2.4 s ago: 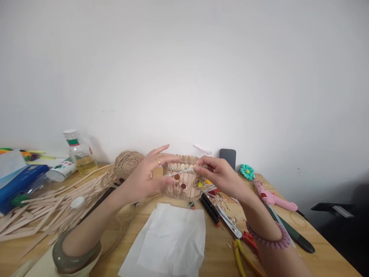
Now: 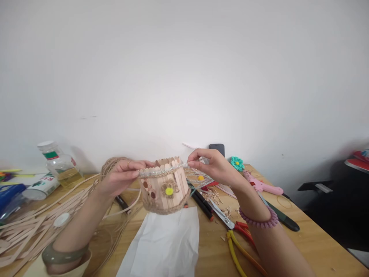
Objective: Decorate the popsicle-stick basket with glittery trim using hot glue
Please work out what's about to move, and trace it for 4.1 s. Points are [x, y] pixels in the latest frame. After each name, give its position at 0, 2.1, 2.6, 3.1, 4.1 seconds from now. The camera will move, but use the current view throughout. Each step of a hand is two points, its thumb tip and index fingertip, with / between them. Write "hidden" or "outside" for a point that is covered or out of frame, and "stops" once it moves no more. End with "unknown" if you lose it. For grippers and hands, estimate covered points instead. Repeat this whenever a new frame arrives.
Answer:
popsicle-stick basket: [164, 187] [115, 235] [122, 226] [160, 209] [164, 186]
glittery trim strip: [164, 171] [115, 227] [119, 207] [157, 188] [169, 180]
right hand: [188, 163]/[190, 167] [156, 198]/[160, 200] [167, 183]/[166, 191] [169, 168]/[168, 170] [180, 189]/[169, 158]

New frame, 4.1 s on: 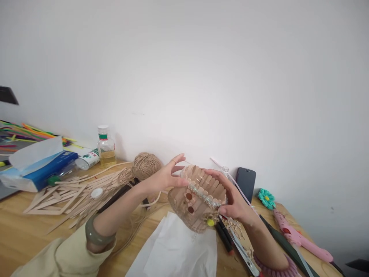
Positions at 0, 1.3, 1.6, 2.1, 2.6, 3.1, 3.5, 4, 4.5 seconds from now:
popsicle-stick basket: [197, 200] [191, 185] [193, 186] [194, 184] [195, 182] [197, 183] [197, 182] [196, 187] [182, 174]
glittery trim strip: [203, 195] [194, 175] [195, 175] [195, 174] [197, 176] [198, 182] [198, 181] [198, 175] [183, 169]
left hand: [190, 181]/[186, 152] [185, 169]/[181, 161] [186, 169]/[182, 162] [187, 169]/[183, 160] [187, 170]/[182, 158] [192, 176]/[185, 159] [192, 176]/[186, 158] [187, 170]/[184, 163] [171, 159]/[170, 155]
right hand: [219, 211]/[205, 172] [206, 183]/[206, 177] [208, 181]/[206, 180] [211, 180]/[206, 178] [206, 182]/[205, 174] [207, 182]/[206, 184] [208, 182]/[207, 185] [224, 170]/[217, 169] [216, 170]/[215, 168]

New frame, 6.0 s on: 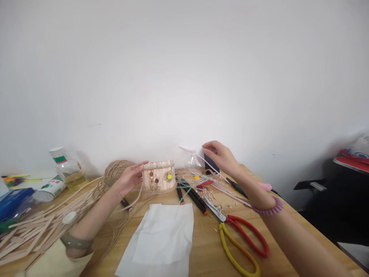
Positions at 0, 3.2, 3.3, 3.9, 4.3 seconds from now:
popsicle-stick basket: [159, 176] [164, 202] [166, 200] [174, 215] [176, 216]
pink hot glue gun: [264, 186] [240, 224] [234, 228] [228, 225] [227, 224]
glittery trim strip: [159, 167] [165, 209] [167, 207] [173, 211] [173, 212]
left hand: [145, 163]/[148, 163] [152, 208]/[154, 187] [160, 215]/[160, 209] [176, 219]/[172, 220] [176, 222]/[172, 222]
right hand: [203, 149]/[203, 149] [219, 225]/[204, 206] [214, 226]/[203, 219] [210, 223]/[205, 228] [207, 222]/[200, 221]

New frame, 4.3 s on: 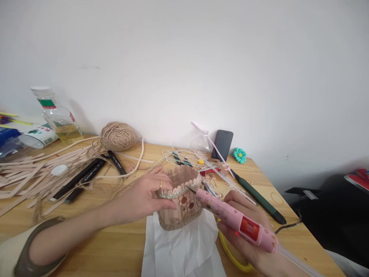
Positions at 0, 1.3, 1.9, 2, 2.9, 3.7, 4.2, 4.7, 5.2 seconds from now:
popsicle-stick basket: [180, 199] [180, 203] [181, 201] [181, 201] [179, 192] [170, 181] [165, 170] [159, 149] [153, 134]
pink hot glue gun: [238, 220] [231, 237] [239, 235] [240, 234] [306, 213] [278, 213] [272, 214] [270, 208] [270, 208]
glittery trim strip: [178, 193] [178, 196] [180, 194] [180, 194] [178, 188] [167, 179] [160, 163] [153, 136] [146, 123]
left hand: [180, 206]/[173, 203] [178, 210]/[174, 204] [176, 208]/[174, 203] [177, 209]/[173, 205] [169, 196]/[169, 198] [156, 185]/[161, 187] [155, 172]/[155, 166] [149, 145]/[148, 144] [141, 137]/[142, 135]
right hand: [219, 215]/[210, 212] [235, 221]/[226, 229] [238, 220]/[237, 231] [239, 218]/[239, 230] [284, 194]/[270, 177] [270, 214]/[259, 206] [272, 221]/[276, 216] [218, 217]/[214, 217] [106, 188]/[105, 177]

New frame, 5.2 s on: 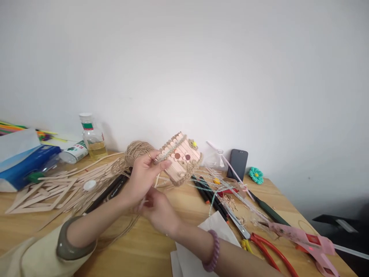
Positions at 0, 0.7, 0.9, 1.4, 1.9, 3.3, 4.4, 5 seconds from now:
popsicle-stick basket: [179, 158] [172, 200] [170, 207] [171, 204] [175, 209] stops
glittery trim strip: [173, 148] [188, 193] [188, 188] [187, 198] [181, 201] [184, 201] [183, 198] [185, 201]
left hand: [169, 160]/[169, 158] [164, 194]/[165, 191] [158, 207]/[163, 202] [170, 215]/[173, 211] [178, 209]/[179, 202] [180, 197]/[176, 209] [172, 193]/[173, 199] [173, 197]/[173, 205]
right hand: [132, 208]/[131, 195] [242, 166]/[225, 159] [205, 194]/[198, 184] [205, 209]/[199, 207] [200, 200]/[194, 201] [200, 201]/[192, 199] [208, 201]/[202, 202] [205, 195]/[202, 199]

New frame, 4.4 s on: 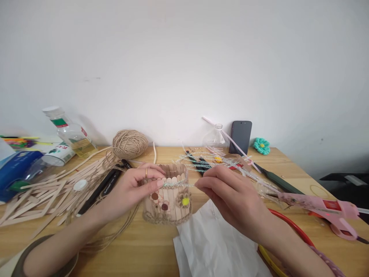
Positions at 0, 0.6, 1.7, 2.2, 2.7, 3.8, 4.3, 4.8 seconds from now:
popsicle-stick basket: [167, 196] [168, 199] [167, 216] [171, 233] [177, 228] [178, 208] [206, 201] [209, 192]
pink hot glue gun: [323, 207] [323, 207] [323, 207] [323, 207] [323, 207] [323, 207] [355, 241] outside
glittery trim strip: [176, 185] [178, 188] [172, 195] [174, 206] [173, 211] [173, 168] [196, 192] [219, 189]
left hand: [163, 181]/[166, 187] [164, 185]/[165, 194] [149, 164]/[168, 195] [158, 172]/[162, 205] [160, 173]/[163, 182] [169, 193]/[167, 180] [192, 209]/[198, 203] [213, 221]/[224, 215]
right hand: [206, 184]/[198, 187] [202, 178]/[198, 183] [198, 185]/[190, 182] [195, 198]/[186, 196] [192, 199]/[186, 197] outside unknown

